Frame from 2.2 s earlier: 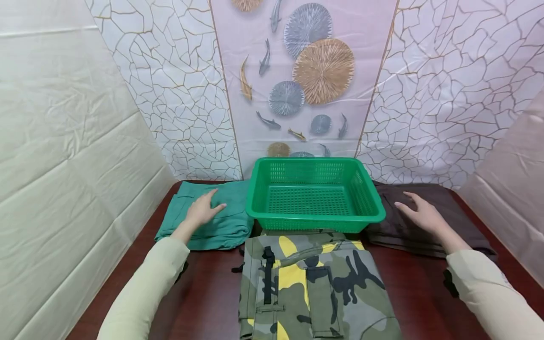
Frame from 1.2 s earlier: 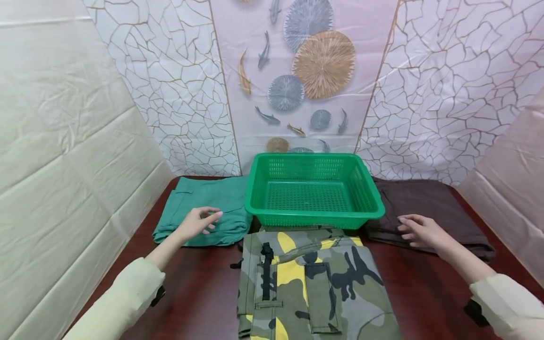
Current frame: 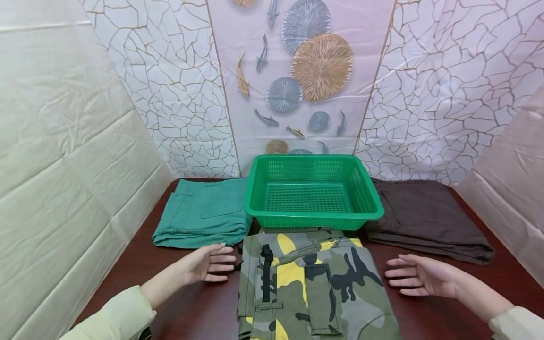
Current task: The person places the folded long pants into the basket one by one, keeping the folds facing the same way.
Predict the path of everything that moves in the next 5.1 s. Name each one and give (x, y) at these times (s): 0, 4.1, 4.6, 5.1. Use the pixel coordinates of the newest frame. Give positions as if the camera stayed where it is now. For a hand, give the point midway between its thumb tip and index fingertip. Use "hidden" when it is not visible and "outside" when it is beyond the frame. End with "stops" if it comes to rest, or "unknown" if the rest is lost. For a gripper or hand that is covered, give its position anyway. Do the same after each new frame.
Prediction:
folded camouflage pants: (311, 281) (319, 275) (321, 258) (318, 231)
left hand: (235, 246) (264, 254) (263, 240) (262, 210)

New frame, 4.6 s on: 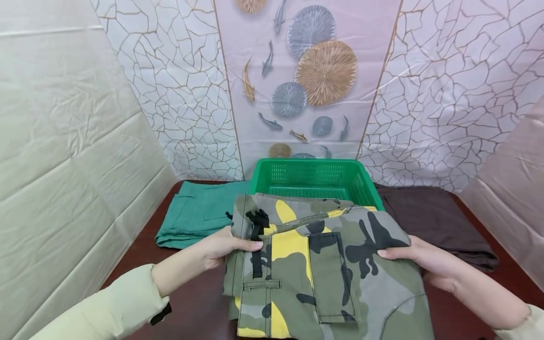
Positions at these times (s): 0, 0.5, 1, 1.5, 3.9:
folded camouflage pants: (323, 261) (320, 233) (319, 210) (318, 194) (312, 191)
left hand: (266, 241) (266, 212) (268, 192) (264, 175) (274, 180)

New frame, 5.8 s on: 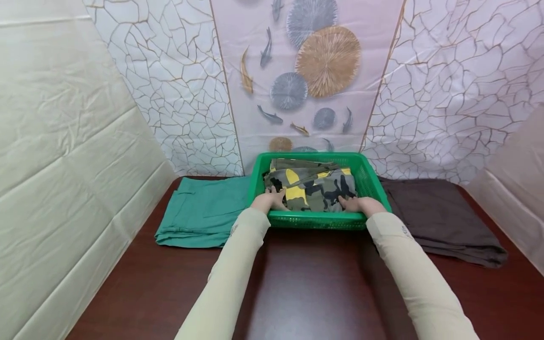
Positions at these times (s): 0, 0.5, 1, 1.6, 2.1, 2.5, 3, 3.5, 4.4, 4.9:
folded teal green pants: (207, 211) (207, 211) (207, 211) (207, 211) (207, 211) (207, 211) (207, 211) (203, 223) (205, 247) (208, 246)
left hand: (295, 199) (297, 193) (271, 183) (236, 195) (230, 202) (236, 204) (236, 211) (233, 225) (231, 237) (214, 225)

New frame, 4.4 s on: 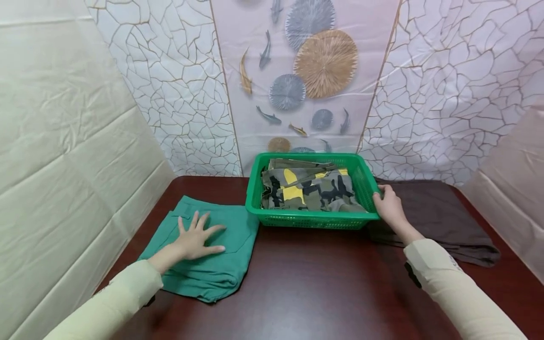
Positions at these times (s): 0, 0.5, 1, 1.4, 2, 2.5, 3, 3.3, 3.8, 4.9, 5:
folded teal green pants: (204, 246) (207, 245) (207, 250) (208, 261) (215, 272) (237, 278) (271, 276) (283, 276) (281, 276) (309, 278) (311, 278)
left hand: (229, 236) (213, 224) (213, 228) (215, 239) (222, 249) (243, 254) (274, 256) (284, 255) (241, 263) (267, 268) (269, 268)

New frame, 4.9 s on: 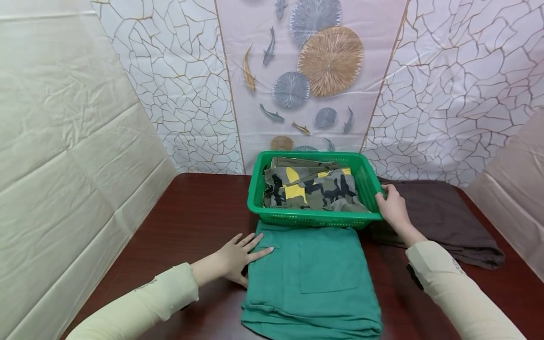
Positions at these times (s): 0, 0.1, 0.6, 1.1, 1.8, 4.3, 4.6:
folded teal green pants: (310, 278) (313, 278) (317, 278) (316, 278) (316, 278) (320, 279) (322, 276)
left hand: (269, 267) (270, 267) (271, 261) (261, 234) (251, 247) (280, 257) (281, 253)
right hand: (385, 188) (386, 188) (386, 190) (395, 212) (394, 264) (359, 266) unknown

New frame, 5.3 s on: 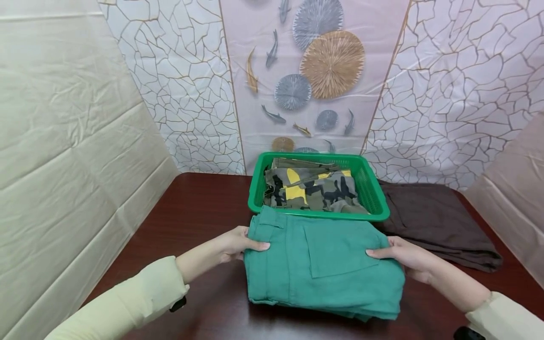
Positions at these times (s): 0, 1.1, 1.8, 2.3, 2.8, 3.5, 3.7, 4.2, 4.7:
folded teal green pants: (323, 260) (325, 210) (322, 190) (320, 191) (317, 187) (313, 185) stops
left hand: (276, 242) (277, 194) (281, 171) (283, 169) (280, 169) (277, 176) (290, 173) (301, 192) (298, 196)
right hand: (365, 251) (372, 197) (369, 171) (367, 172) (360, 174) (359, 182) (353, 177) (329, 194) (329, 199)

